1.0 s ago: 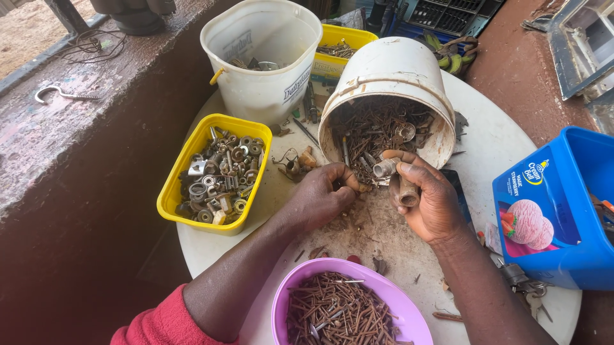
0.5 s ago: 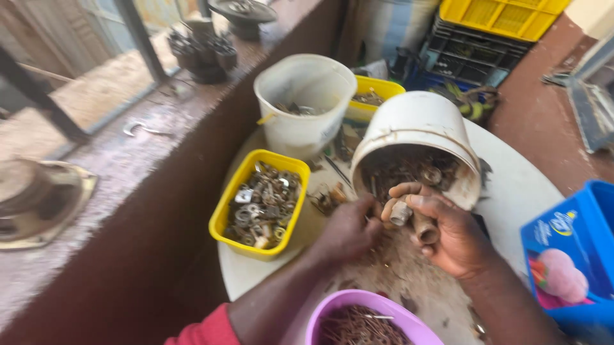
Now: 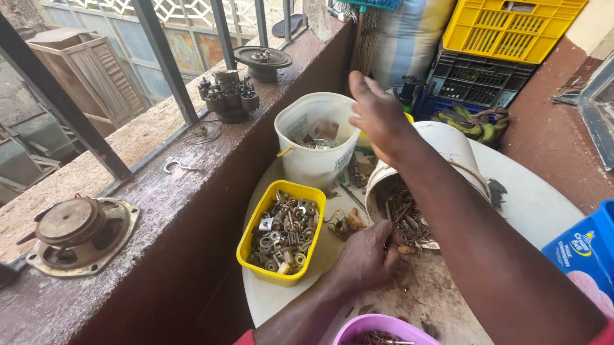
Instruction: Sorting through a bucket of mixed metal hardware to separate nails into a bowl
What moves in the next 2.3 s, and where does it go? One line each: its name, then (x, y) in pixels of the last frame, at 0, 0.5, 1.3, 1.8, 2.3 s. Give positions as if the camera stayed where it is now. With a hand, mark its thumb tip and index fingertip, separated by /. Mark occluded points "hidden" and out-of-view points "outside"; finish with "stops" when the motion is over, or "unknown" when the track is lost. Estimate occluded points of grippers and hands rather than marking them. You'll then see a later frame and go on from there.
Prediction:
right hand: (359, 78)/(355, 83) (457, 240)/(437, 225) (443, 248)/(442, 218) (435, 245)/(437, 238) (427, 244)/(420, 228)

